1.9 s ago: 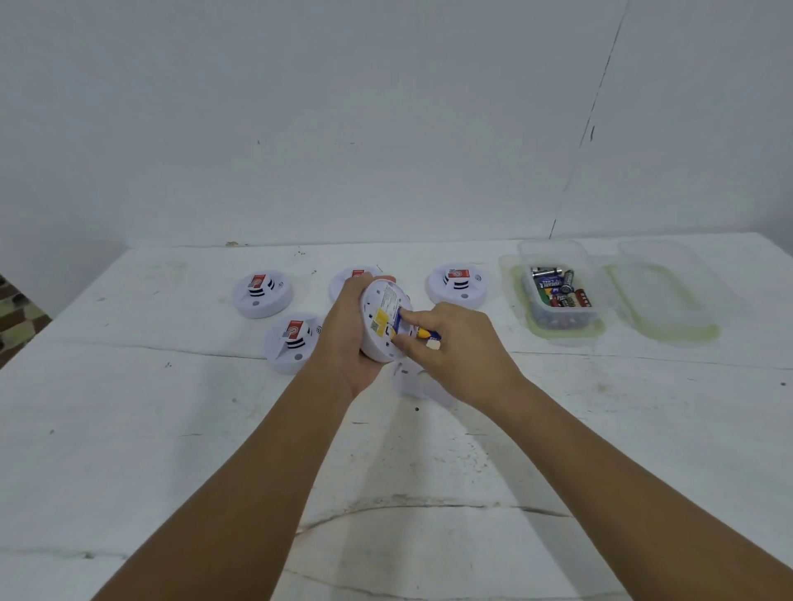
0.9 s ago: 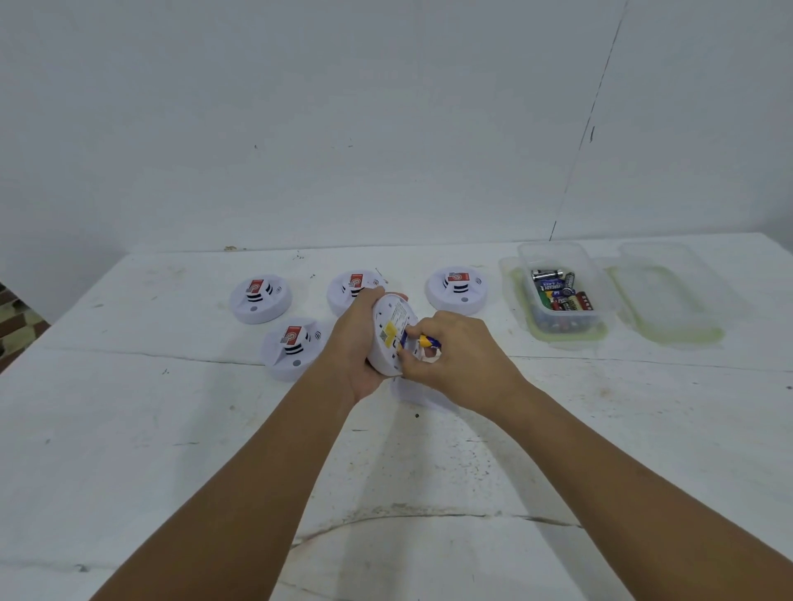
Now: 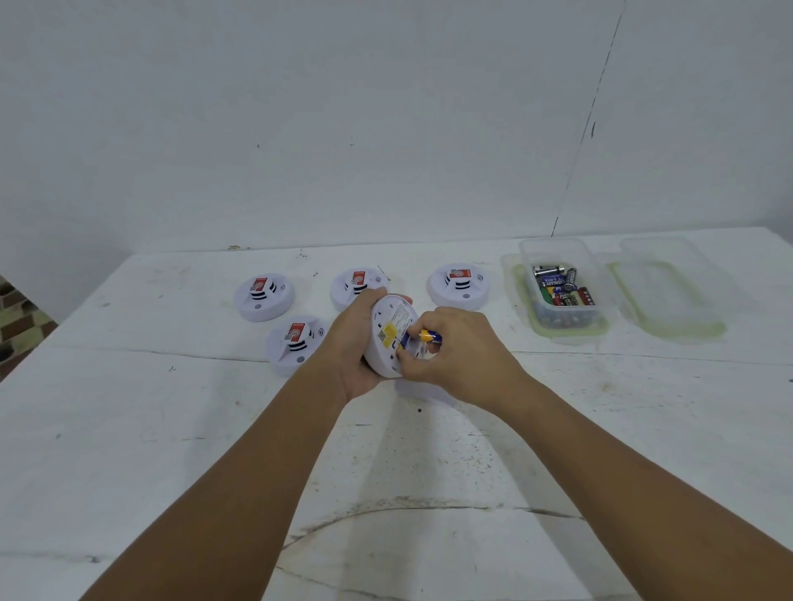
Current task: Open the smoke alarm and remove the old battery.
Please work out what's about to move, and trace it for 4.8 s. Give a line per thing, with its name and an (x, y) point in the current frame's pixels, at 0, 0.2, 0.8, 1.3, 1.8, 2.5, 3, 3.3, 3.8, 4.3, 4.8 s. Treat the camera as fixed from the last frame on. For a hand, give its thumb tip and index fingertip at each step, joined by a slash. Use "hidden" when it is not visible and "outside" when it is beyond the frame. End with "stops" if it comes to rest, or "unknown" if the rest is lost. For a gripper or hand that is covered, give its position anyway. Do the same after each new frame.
white round smoke alarm: (390, 335) (390, 336) (390, 337) (395, 332) (415, 321) (564, 279) (582, 272) (567, 269) (542, 271) (519, 276) (507, 284)
blue and yellow batteries: (425, 336) (427, 337) (428, 338) (433, 342) (449, 323) (662, 255) (662, 275) (649, 301) stops
left hand: (384, 295)/(411, 307) (384, 294)/(410, 307) (384, 297)/(410, 309) (382, 292)/(406, 302) (403, 277)/(426, 291) (560, 226)/(579, 242) (576, 222)/(598, 235) (560, 218)/(586, 232) (533, 221)/(552, 234) (501, 230)/(526, 241) (492, 238)/(516, 250)
right hand: (402, 351)/(416, 344) (402, 353)/(412, 341) (406, 356)/(413, 346) (409, 334)/(409, 341) (446, 325)/(438, 334) (654, 255)/(664, 262) (674, 284)/(691, 295) (689, 279)/(705, 285) (675, 280)/(675, 269) (594, 263)/(586, 251) (588, 287)/(563, 290)

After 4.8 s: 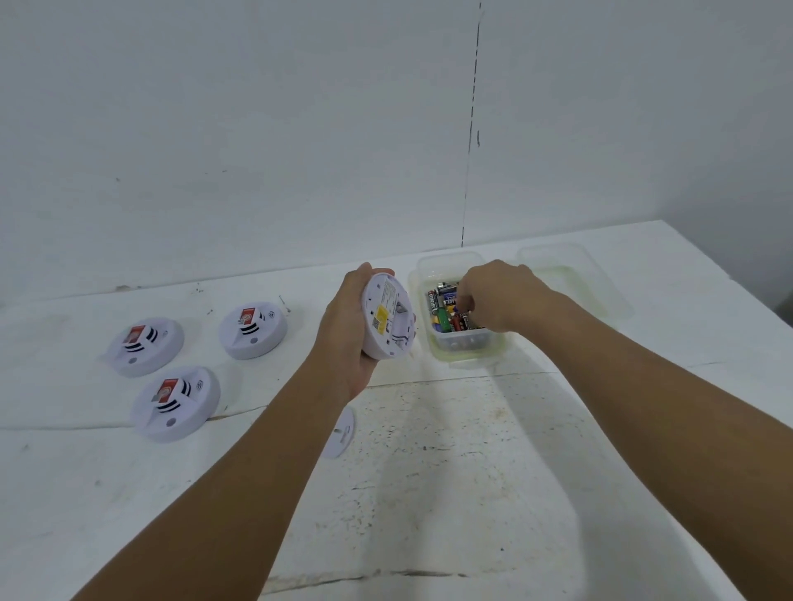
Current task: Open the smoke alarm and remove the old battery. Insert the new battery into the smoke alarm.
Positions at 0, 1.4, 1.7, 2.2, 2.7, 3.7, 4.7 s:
white round smoke alarm: (388, 316) (378, 316) (368, 322) (333, 344) (293, 364) (286, 369) (287, 360)
black AA battery: hidden hidden (425, 249) (356, 331) (317, 356) (307, 369) (308, 367)
left hand: (366, 269)/(395, 279) (355, 272)/(384, 281) (344, 277)/(375, 285) (306, 300)/(339, 303) (262, 320)/(296, 321) (253, 322)/(289, 325) (254, 313)/(291, 314)
right hand: (483, 305)/(461, 308) (455, 281)/(433, 274) (430, 246)/(420, 229) (359, 325)/(354, 307) (319, 351)/(318, 329) (322, 353)/(311, 342) (319, 345)/(316, 338)

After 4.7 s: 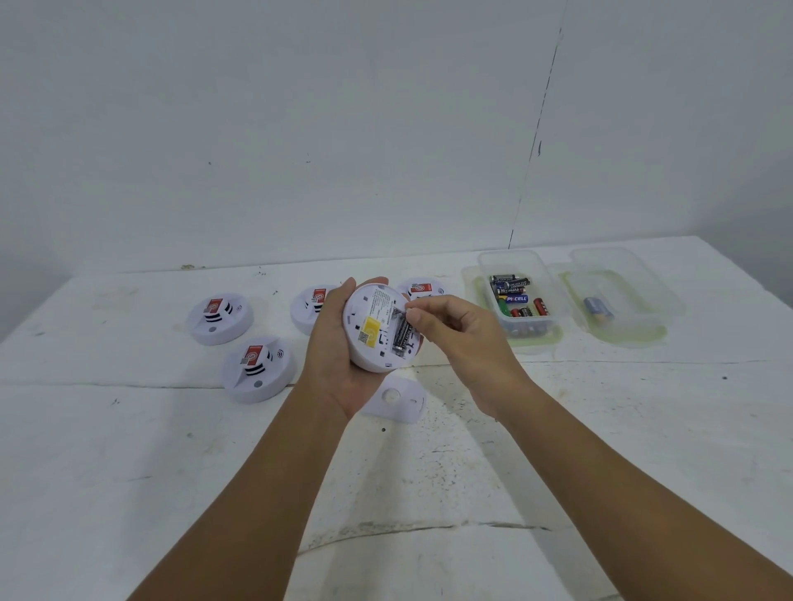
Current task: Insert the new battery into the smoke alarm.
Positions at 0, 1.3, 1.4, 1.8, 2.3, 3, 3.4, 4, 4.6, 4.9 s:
white round smoke alarm: (382, 327) (387, 326) (390, 323) (410, 310) (439, 298) (450, 293) (458, 293) (454, 292) stops
black AA battery: (404, 333) (408, 334) (411, 333) (429, 320) (453, 307) (464, 300) (472, 302) (468, 301) (465, 302) (462, 304)
left hand: (357, 283)/(387, 286) (367, 282)/(394, 286) (372, 279)/(397, 285) (397, 266)/(418, 273) (419, 256)/(446, 265) (432, 251)/(459, 260) (440, 251)/(466, 261) (438, 249)/(462, 260) (435, 251)/(459, 261) (430, 254)/(457, 265)
right hand: (416, 314)/(411, 308) (417, 317)/(413, 315) (416, 320)/(412, 312) (435, 317)/(423, 310) (525, 284)/(513, 282) (524, 301)/(515, 302) (527, 307)/(517, 309) (533, 299)/(536, 304) (508, 284)/(490, 288) (508, 287)/(492, 281)

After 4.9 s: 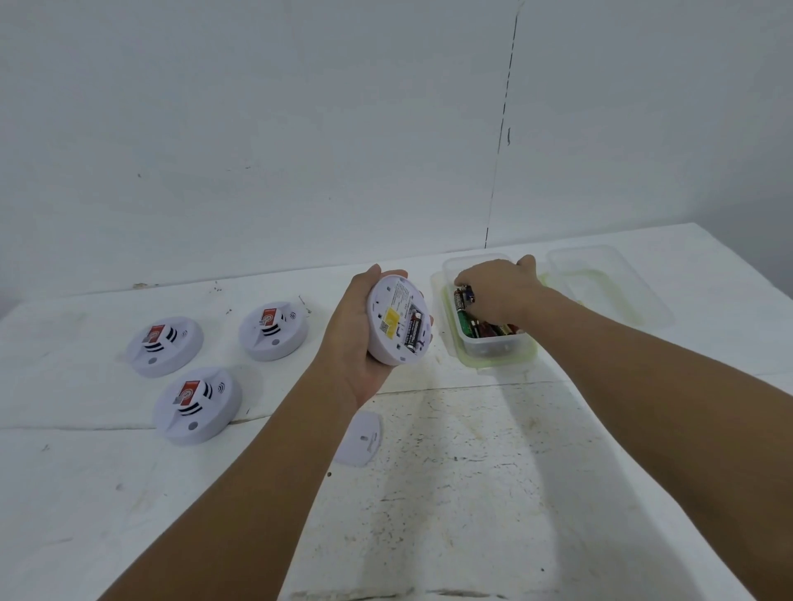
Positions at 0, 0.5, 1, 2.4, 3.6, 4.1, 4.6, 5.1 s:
white round smoke alarm: (399, 320) (393, 327) (375, 347) (346, 375) (332, 371) (327, 368) stops
black AA battery: (414, 328) (408, 336) (392, 356) (364, 387) hidden hidden hidden hidden
black AA battery: hidden (461, 277) (401, 298) (367, 369) (345, 375) (342, 373) (340, 372) (342, 366)
left hand: (376, 272)/(406, 283) (371, 279)/(401, 289) (353, 299)/(387, 306) (321, 326)/(358, 326) (307, 325)/(344, 324) (303, 319)/(337, 322) stops
right hand: (479, 296)/(463, 288) (469, 291)/(465, 259) (387, 323)/(414, 282) (363, 375)/(385, 367) (346, 397)/(354, 368) (347, 401)/(357, 381) (344, 396)/(351, 357) (345, 388)/(345, 363)

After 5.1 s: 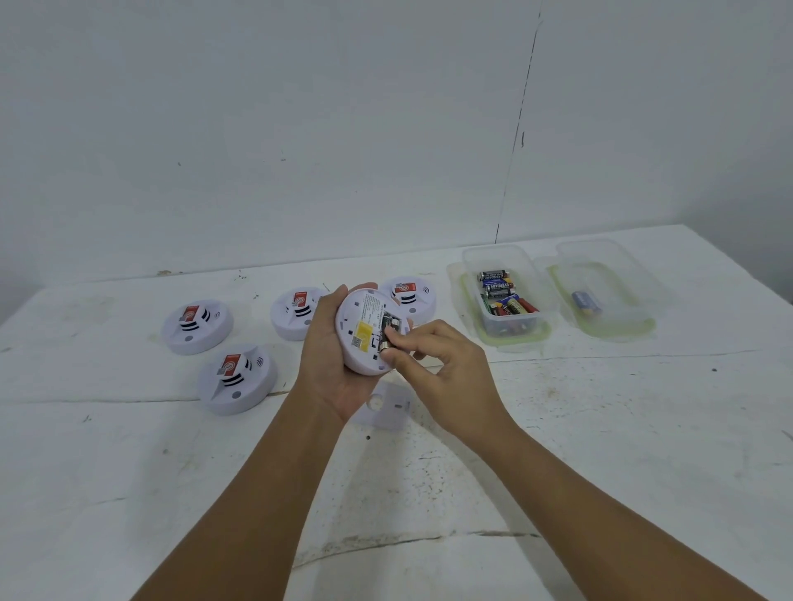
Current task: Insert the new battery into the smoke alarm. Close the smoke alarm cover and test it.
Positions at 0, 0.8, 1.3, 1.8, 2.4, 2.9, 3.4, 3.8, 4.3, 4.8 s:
white round smoke alarm: (372, 331) (365, 339) (332, 350) (308, 357) (331, 356) (333, 354) (335, 354) (331, 359) stops
white alarm back cover plate: (383, 405) (383, 405) (383, 405) (374, 398) (309, 378) (310, 370) (317, 370) (312, 384) (313, 388) (309, 392)
black AA battery: hidden hidden (349, 357) (326, 362) hidden hidden hidden hidden hidden hidden
black AA battery: (385, 333) (379, 341) (342, 354) (319, 360) hidden hidden hidden hidden hidden hidden
left hand: (352, 289)/(381, 293) (357, 295)/(381, 301) (324, 305)/(343, 309) (290, 311)/(317, 310) (310, 301)/(344, 315) (315, 299)/(347, 314) (317, 297)/(352, 311) (314, 301)/(350, 318) (321, 309)/(353, 319) (319, 312)/(349, 322)
right hand: (389, 353)/(388, 331) (377, 364)/(386, 347) (360, 408)/(372, 371) (385, 413)/(396, 362) (336, 382)/(324, 332) (337, 378)/(326, 329) (339, 378)/(328, 336) (335, 383)/(324, 340) (336, 385)/(329, 334) (331, 383)/(331, 330)

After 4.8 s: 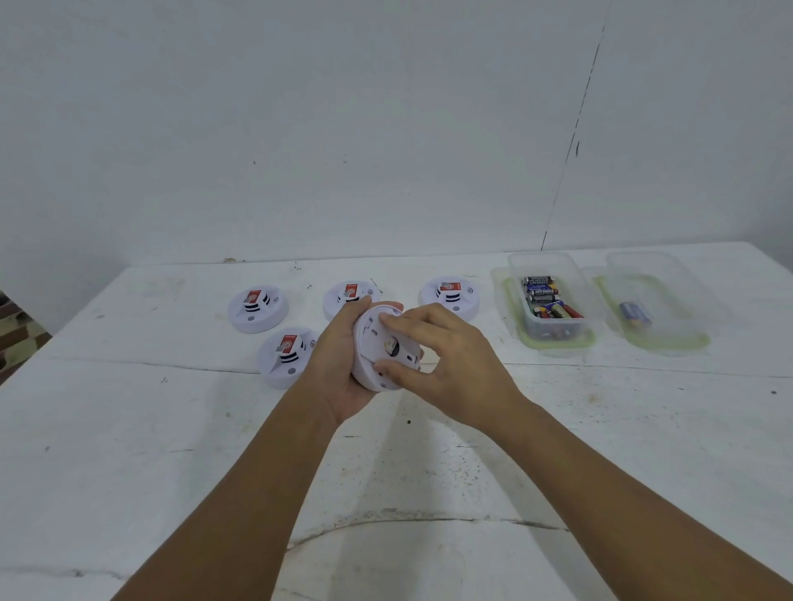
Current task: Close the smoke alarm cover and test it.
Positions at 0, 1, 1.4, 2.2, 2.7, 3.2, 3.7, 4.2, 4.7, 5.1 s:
white round smoke alarm: (385, 347) (386, 346) (387, 344) (385, 342) (381, 342) (376, 336) (380, 336) (379, 336) (381, 338) (386, 329)
left hand: (374, 300)/(400, 311) (378, 298)/(404, 308) (378, 299)/(408, 310) (375, 290)/(400, 303) (375, 291)/(403, 307) (371, 286)/(395, 299) (379, 284)/(398, 296) (368, 286)/(395, 300) (374, 284)/(397, 305) (379, 282)/(389, 292)
right hand: (384, 363)/(385, 317) (380, 362)/(383, 313) (381, 364)/(386, 313) (381, 355)/(382, 303) (378, 360)/(374, 318) (372, 352)/(389, 301) (375, 360)/(383, 298) (371, 352)/(390, 302) (377, 346)/(392, 304) (406, 307)/(392, 298)

